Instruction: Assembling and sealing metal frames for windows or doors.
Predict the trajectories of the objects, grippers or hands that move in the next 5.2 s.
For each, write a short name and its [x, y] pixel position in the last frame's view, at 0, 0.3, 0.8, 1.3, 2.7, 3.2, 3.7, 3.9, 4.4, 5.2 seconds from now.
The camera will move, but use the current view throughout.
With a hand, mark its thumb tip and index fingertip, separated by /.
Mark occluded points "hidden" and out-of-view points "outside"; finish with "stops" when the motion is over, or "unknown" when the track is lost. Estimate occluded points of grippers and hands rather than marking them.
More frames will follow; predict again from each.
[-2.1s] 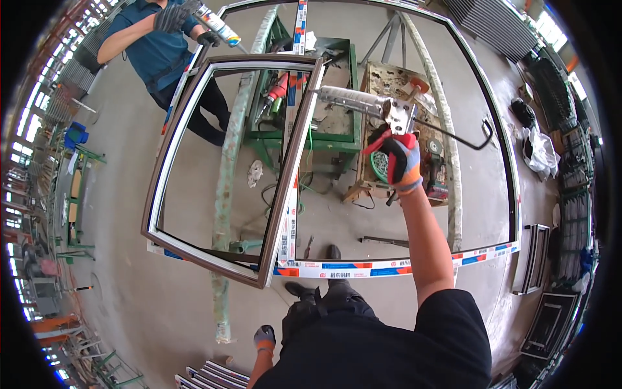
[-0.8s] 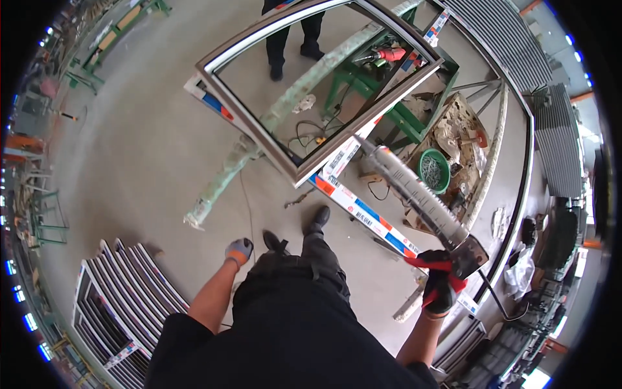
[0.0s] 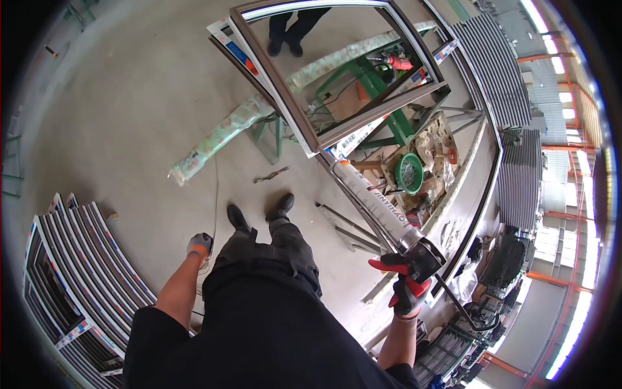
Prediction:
caulking gun with red handle: [389, 219] [373, 218] [349, 167] [299, 37] [451, 221] [380, 155] [356, 162] [374, 158] [384, 148] [384, 148]
left hand: [209, 238]/[207, 241] [217, 226]/[216, 229] [212, 234]/[212, 238] [213, 247]/[214, 252] [223, 216]/[222, 219] [224, 245]/[226, 247] [239, 265]/[235, 261] [251, 230]/[245, 231] [245, 163]/[246, 163] [251, 106]/[254, 105]
right hand: [397, 286]/[411, 252] [384, 286]/[389, 263] [365, 229]/[371, 206] [308, 80]/[310, 66] [435, 249]/[437, 240] [373, 153]/[372, 158] [356, 155]/[355, 155] [373, 155]/[372, 156] [406, 138]/[407, 134] [274, 93]/[287, 90]

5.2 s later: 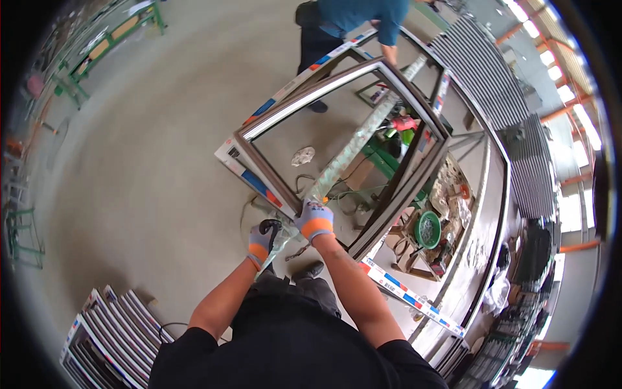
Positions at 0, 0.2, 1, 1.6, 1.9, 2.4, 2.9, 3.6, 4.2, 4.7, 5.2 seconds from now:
small metal window sash frame: [345, 156] [340, 149] [344, 141] [342, 135] [319, 87] [318, 31] [361, 136] [335, 139] [335, 140] [331, 143] [319, 153]
left hand: [274, 227]/[276, 224] [271, 220]/[274, 216] [280, 190]/[307, 183] [261, 193]/[295, 192] [223, 176]/[268, 171] [268, 169]/[284, 151] [308, 215]/[321, 189] [286, 221]/[292, 193] [283, 217]/[288, 190] [283, 214]/[284, 193] [296, 194]/[290, 187]
right hand: [293, 217]/[304, 208] [294, 215]/[301, 209] [311, 211]/[313, 208] [361, 238]/[386, 215] [411, 261]/[414, 256] [384, 254]/[390, 253] [381, 254]/[384, 254] [379, 256]/[383, 256] stops

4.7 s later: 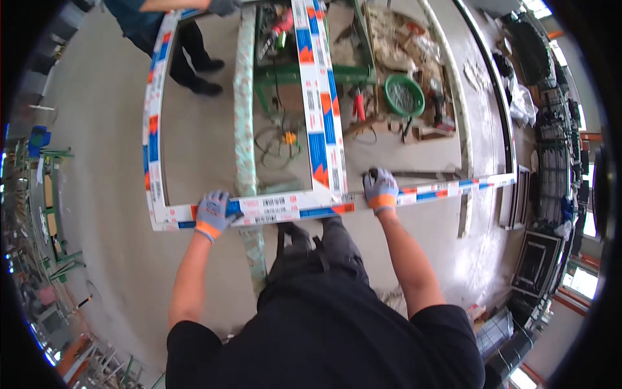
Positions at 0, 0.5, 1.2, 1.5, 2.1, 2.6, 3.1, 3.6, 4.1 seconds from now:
small metal window sash frame: [238, 107] [242, 121] [245, 105] [244, 93] [247, 130] [236, 141] [227, 145] [245, 138] [239, 141]
yellow-headed mallet with black grip: [407, 126] [407, 126] [407, 126] [411, 131] [438, 113] [426, 159] [363, 193] [368, 179] [344, 224]
left hand: [240, 218]/[227, 200] [237, 191]/[229, 187] [250, 193]/[246, 191] [245, 198]/[244, 196] [257, 196]/[249, 193] [274, 180]/[266, 178] [268, 186]/[258, 186] [265, 184]/[255, 183] [267, 184]/[257, 187]
right hand: [366, 176]/[373, 173] [365, 179]/[371, 177] [360, 178]/[364, 176] [404, 137]/[402, 143] [431, 140]/[430, 131] [406, 187]/[401, 179] [369, 205]/[375, 200] [377, 194]/[382, 191] [353, 240]/[357, 237]

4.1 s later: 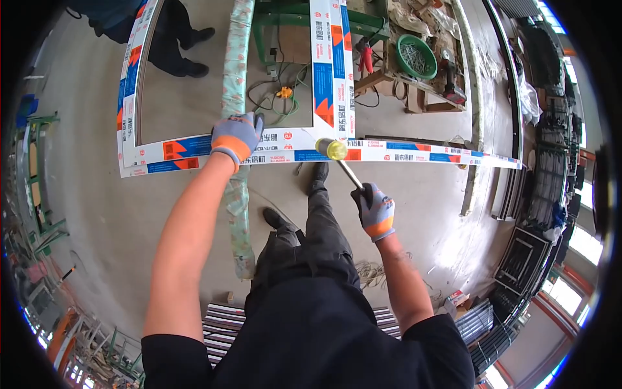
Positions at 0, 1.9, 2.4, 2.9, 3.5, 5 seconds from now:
small metal window sash frame: [228, 68] [216, 55] [222, 53] [219, 54] [227, 49] [230, 33]
yellow-headed mallet with black grip: [349, 173] [214, 126] [188, 132] [168, 129] [178, 129] outside
left hand: [257, 120]/[245, 125] [269, 117]/[267, 114] [280, 122]/[279, 124] [273, 122]/[269, 122] [274, 119]/[271, 124] [262, 138]/[251, 136]
right hand: [356, 195]/[362, 192] [244, 112]/[249, 104] [205, 113]/[206, 104] [189, 114]/[191, 104] [194, 114]/[200, 103] outside

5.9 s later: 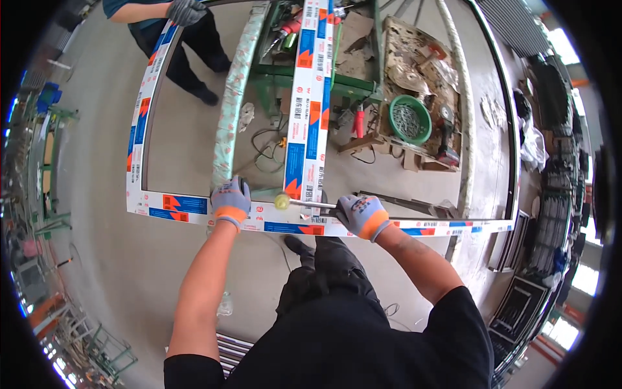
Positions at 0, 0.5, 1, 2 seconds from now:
small metal window sash frame: [225, 107] [232, 88] [219, 86] [207, 88]
yellow-headed mallet with black grip: [311, 204] [363, 170] [412, 115] [407, 163]
left hand: [244, 183]/[234, 177] [233, 179]/[225, 176] [215, 194]/[211, 192] [205, 205]/[203, 202]
right hand: [337, 216]/[346, 209] [379, 194]/[385, 195] [410, 128]/[406, 132] [438, 141]/[450, 139]

